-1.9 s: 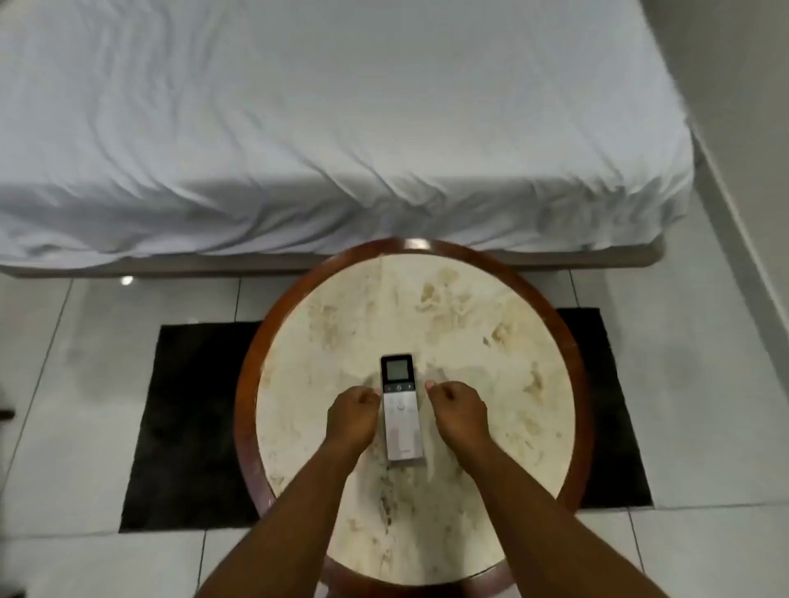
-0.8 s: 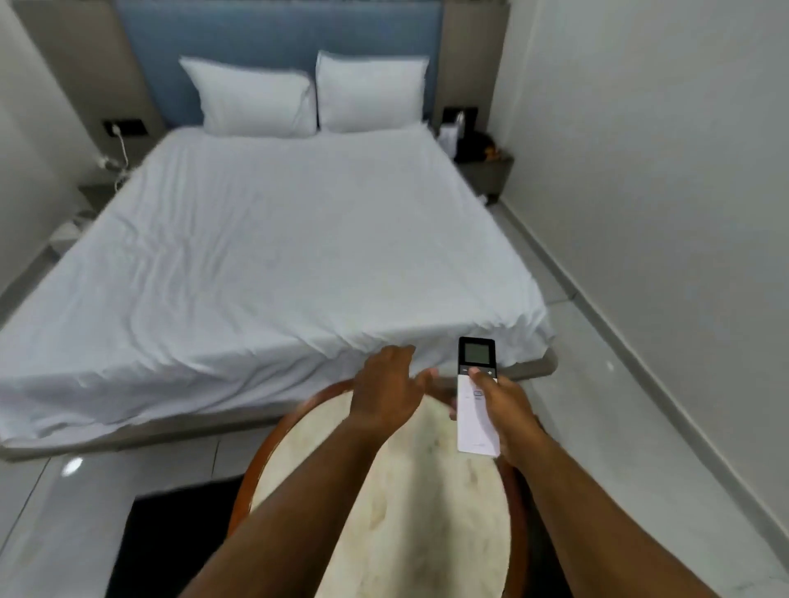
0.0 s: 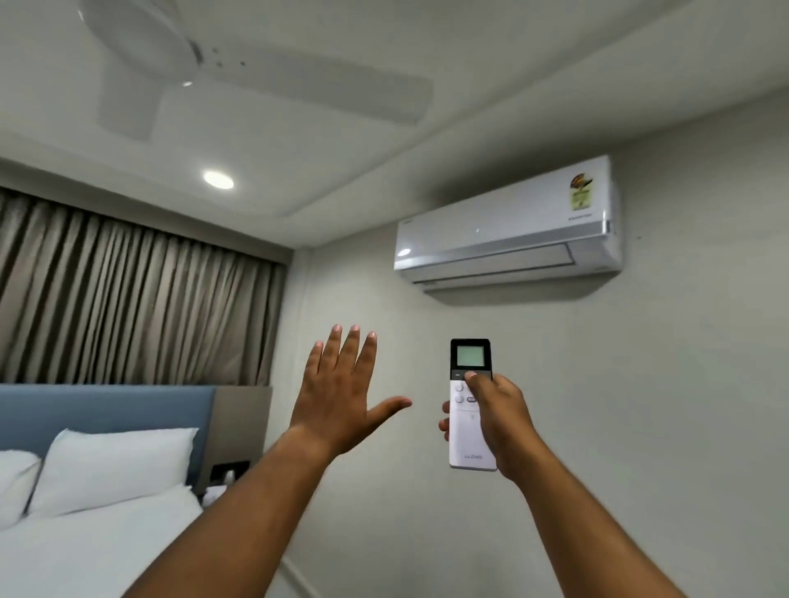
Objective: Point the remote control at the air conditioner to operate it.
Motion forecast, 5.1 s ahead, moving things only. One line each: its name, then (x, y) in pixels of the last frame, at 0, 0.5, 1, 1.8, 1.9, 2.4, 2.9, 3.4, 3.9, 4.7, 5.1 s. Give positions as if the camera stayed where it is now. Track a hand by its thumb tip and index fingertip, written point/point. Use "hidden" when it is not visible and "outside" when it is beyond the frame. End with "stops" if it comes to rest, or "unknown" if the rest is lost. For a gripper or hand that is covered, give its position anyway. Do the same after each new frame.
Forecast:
white air conditioner remote with black top: (472, 404) (520, 338) (527, 332) (528, 338) (528, 338) (528, 337) (523, 337) (531, 332) (538, 334) (548, 335) (549, 336)
left hand: (405, 400)/(368, 331) (464, 332)/(421, 263) (466, 327)/(421, 261) (465, 332)/(422, 270) (466, 333)/(422, 270) (462, 331)/(418, 270) (454, 330)/(409, 268) (459, 326)/(412, 262) (465, 329)/(418, 260) (474, 331)/(427, 262) (472, 329)/(424, 265)
right hand: (469, 380)/(461, 390) (518, 310)/(508, 322) (528, 316)/(516, 323) (530, 322)/(520, 325) (529, 322)/(520, 325) (528, 322)/(519, 325) (524, 322)/(514, 323) (531, 315)/(521, 317) (539, 318)/(527, 320) (547, 320)/(536, 320) (549, 320)/(538, 322)

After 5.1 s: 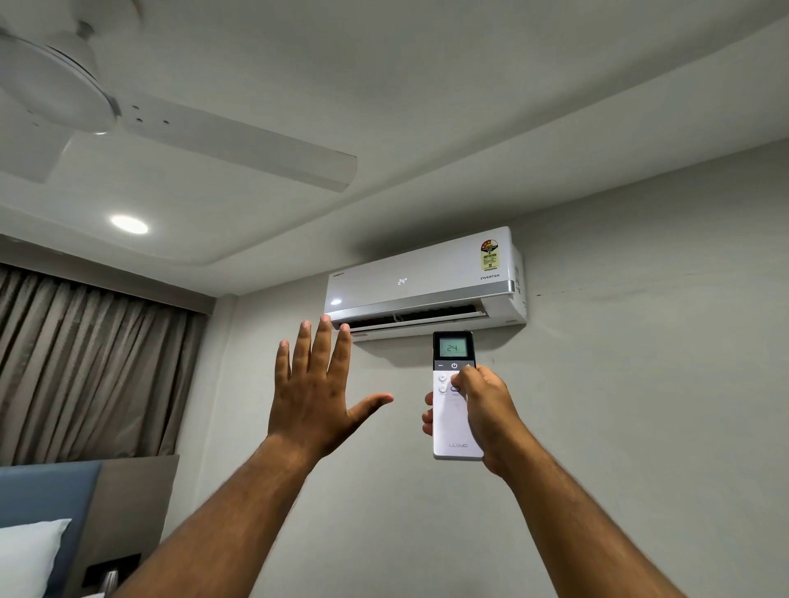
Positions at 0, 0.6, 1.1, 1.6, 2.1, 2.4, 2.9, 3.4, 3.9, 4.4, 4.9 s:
left hand: (385, 393)/(341, 329) (384, 394)/(339, 329) (381, 394)/(336, 332) (379, 392)/(332, 331) stops

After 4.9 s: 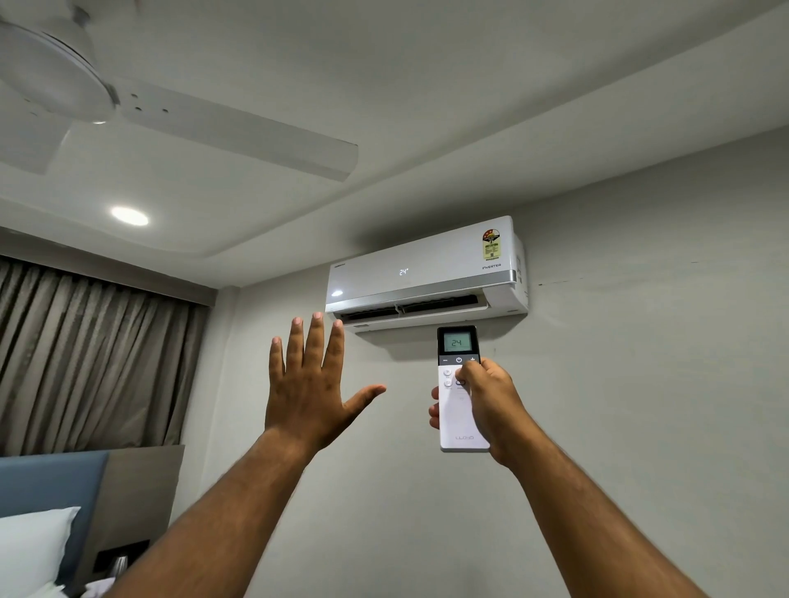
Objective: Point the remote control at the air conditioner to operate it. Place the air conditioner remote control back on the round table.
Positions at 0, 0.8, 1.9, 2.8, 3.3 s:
white air conditioner remote with black top: (461, 390) (466, 391) (452, 399) (249, 503) outside
left hand: (380, 383)/(334, 324) (385, 385)/(339, 326) (375, 391)/(330, 330) (219, 489)/(228, 497) outside
right hand: (462, 374)/(451, 375) (466, 374)/(458, 378) (452, 365)/(443, 384) (262, 469)/(240, 490) outside

